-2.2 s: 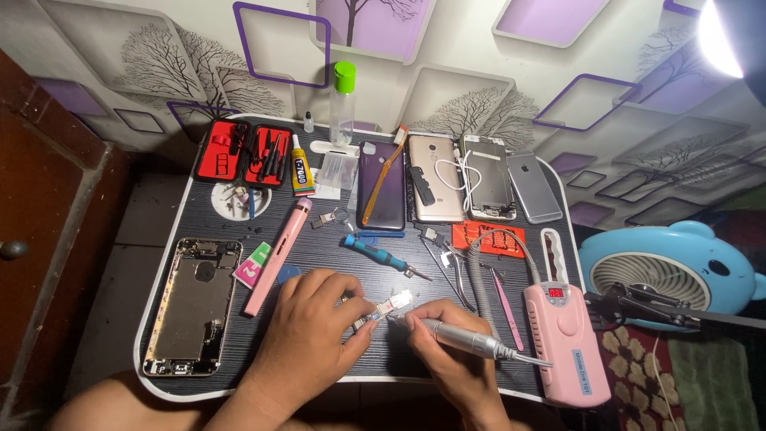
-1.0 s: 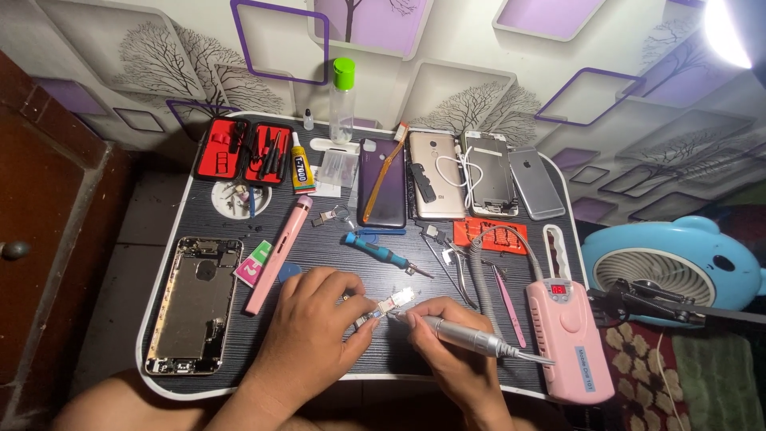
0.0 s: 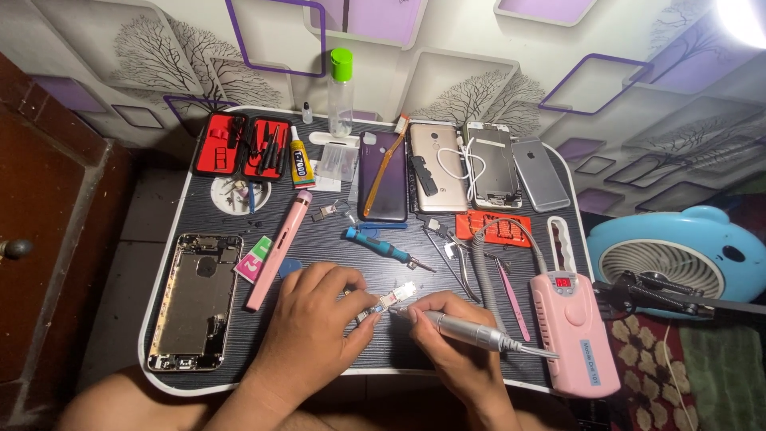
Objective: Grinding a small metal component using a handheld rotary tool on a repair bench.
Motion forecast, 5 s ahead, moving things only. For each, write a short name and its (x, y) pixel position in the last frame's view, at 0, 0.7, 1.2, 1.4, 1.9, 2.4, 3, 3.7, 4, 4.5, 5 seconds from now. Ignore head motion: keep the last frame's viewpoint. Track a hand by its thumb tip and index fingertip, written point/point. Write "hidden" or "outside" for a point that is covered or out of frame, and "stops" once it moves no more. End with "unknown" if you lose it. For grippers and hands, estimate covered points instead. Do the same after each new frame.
silver rotary tool handpiece: (466, 332) (467, 330) (468, 329) (470, 328) (473, 325) (475, 325) (487, 326) (511, 346) (512, 343) (456, 356) (446, 362)
left hand: (373, 318)/(375, 303) (375, 318)/(375, 302) (376, 317)/(375, 301) (375, 316)/(377, 302) (376, 315)/(377, 301) (376, 316)/(376, 302) (375, 316)/(375, 302) (357, 337)/(371, 273) (376, 342)/(379, 267) (363, 330)/(369, 270) (363, 324)/(355, 298)
right hand: (409, 313)/(408, 323) (410, 311)/(412, 323) (412, 307)/(413, 320) (416, 306)/(416, 315) (418, 305)/(418, 314) (420, 303)/(420, 313) (434, 304)/(433, 311) (470, 316)/(462, 315) (468, 318)/(471, 310) (409, 335)/(417, 322) (397, 335)/(397, 329)

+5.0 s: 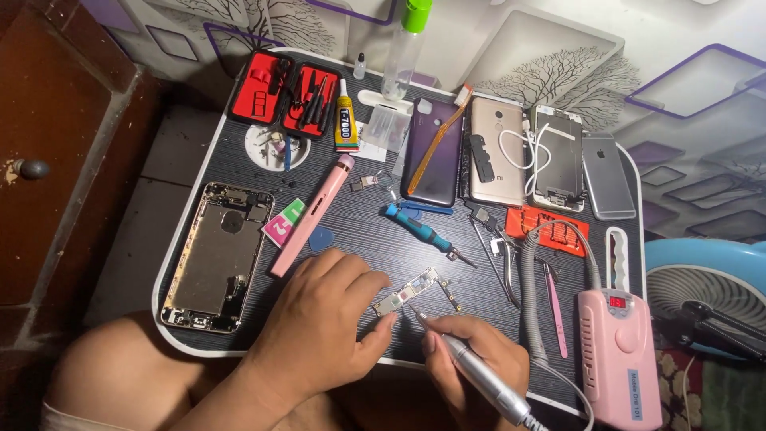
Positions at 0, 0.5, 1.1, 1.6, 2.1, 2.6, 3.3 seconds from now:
left hand: (392, 316)/(385, 286) (394, 316)/(378, 305) (393, 315)/(374, 310) stops

